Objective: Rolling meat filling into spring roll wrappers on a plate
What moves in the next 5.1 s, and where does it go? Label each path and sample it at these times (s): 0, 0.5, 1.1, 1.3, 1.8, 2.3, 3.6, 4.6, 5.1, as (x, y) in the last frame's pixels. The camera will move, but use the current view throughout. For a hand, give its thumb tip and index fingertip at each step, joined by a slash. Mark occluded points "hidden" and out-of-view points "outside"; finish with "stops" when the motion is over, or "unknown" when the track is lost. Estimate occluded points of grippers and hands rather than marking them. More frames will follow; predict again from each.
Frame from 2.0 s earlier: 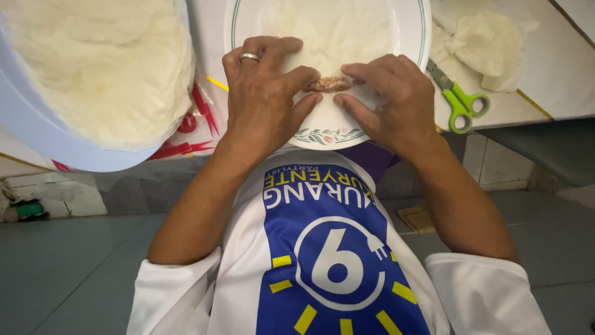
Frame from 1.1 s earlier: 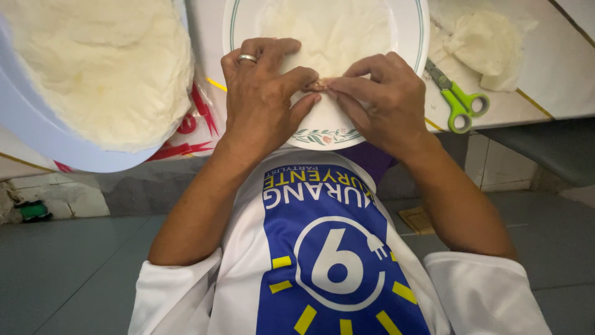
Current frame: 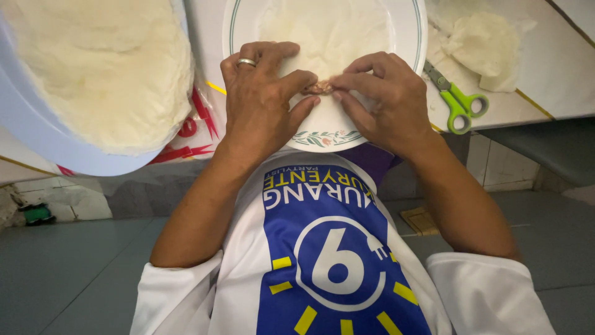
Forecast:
log of ground meat filling: (324, 87) (323, 88) (311, 88) (309, 87) (314, 87) (312, 89) (315, 88) (304, 89) (324, 86)
left hand: (316, 100)/(312, 88) (311, 106)/(312, 81) (307, 95)/(305, 86) (307, 95)/(304, 87) (303, 104)/(304, 71) (305, 93)/(302, 87) (301, 104)/(303, 78) (298, 95)/(298, 81) (305, 103)/(303, 81)
right hand: (337, 90)/(333, 79) (330, 93)/(330, 76) (318, 87)/(314, 86) (312, 88)/(308, 87) (318, 91)/(315, 77) (314, 93)/(313, 82) (318, 95)/(320, 77) (303, 84)/(306, 81) (370, 88)/(381, 57)

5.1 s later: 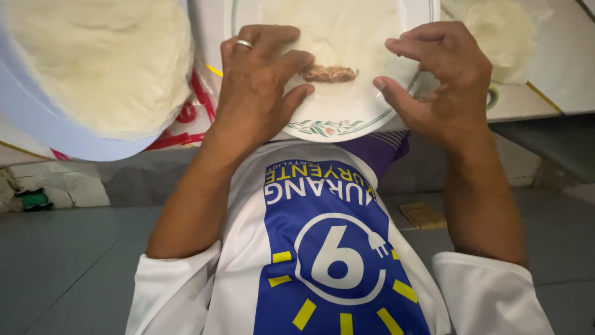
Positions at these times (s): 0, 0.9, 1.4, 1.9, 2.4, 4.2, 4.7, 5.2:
left hand: (308, 91)/(308, 67) (327, 76)/(320, 73) (322, 90)/(318, 67) (331, 78)/(328, 71) (326, 81)/(325, 69) (316, 78)/(313, 45) (315, 72)/(312, 44) (316, 78)/(315, 51)
right hand: (377, 76)/(390, 43) (335, 79)/(341, 66) (338, 82)/(346, 55) (341, 84)/(348, 55) (358, 73)/(363, 69) unknown

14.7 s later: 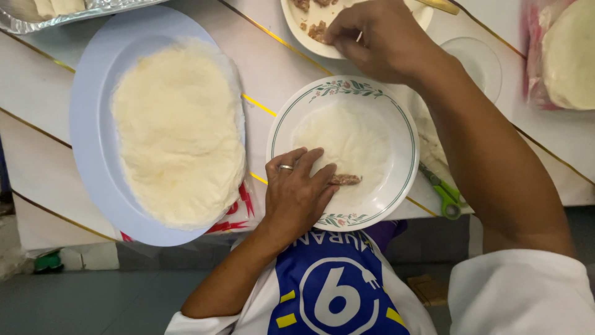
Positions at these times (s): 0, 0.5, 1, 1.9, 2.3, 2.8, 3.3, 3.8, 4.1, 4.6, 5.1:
right hand: (337, 42)/(331, 47) (354, 36)/(342, 31) (350, 42)/(333, 46) (351, 4)/(337, 2) (349, 40)/(344, 35) (362, 6)/(359, 11) (351, 36)/(350, 40) (350, 46)/(343, 46) (345, 55)/(342, 49) (360, 35)/(349, 34) (388, 76)/(389, 89)

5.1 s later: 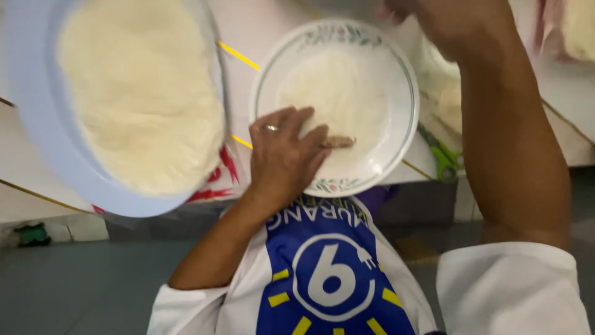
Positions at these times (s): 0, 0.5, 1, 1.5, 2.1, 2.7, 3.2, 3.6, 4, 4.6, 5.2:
right hand: (387, 15)/(387, 33) (364, 136)/(356, 129) (361, 139)/(357, 121) (357, 147)/(359, 130) (358, 149)/(365, 126) (363, 150)/(374, 123) (354, 147)/(359, 131) (352, 146)/(352, 139) (353, 148)/(360, 132) (354, 150)/(361, 124) (349, 145)/(350, 136)

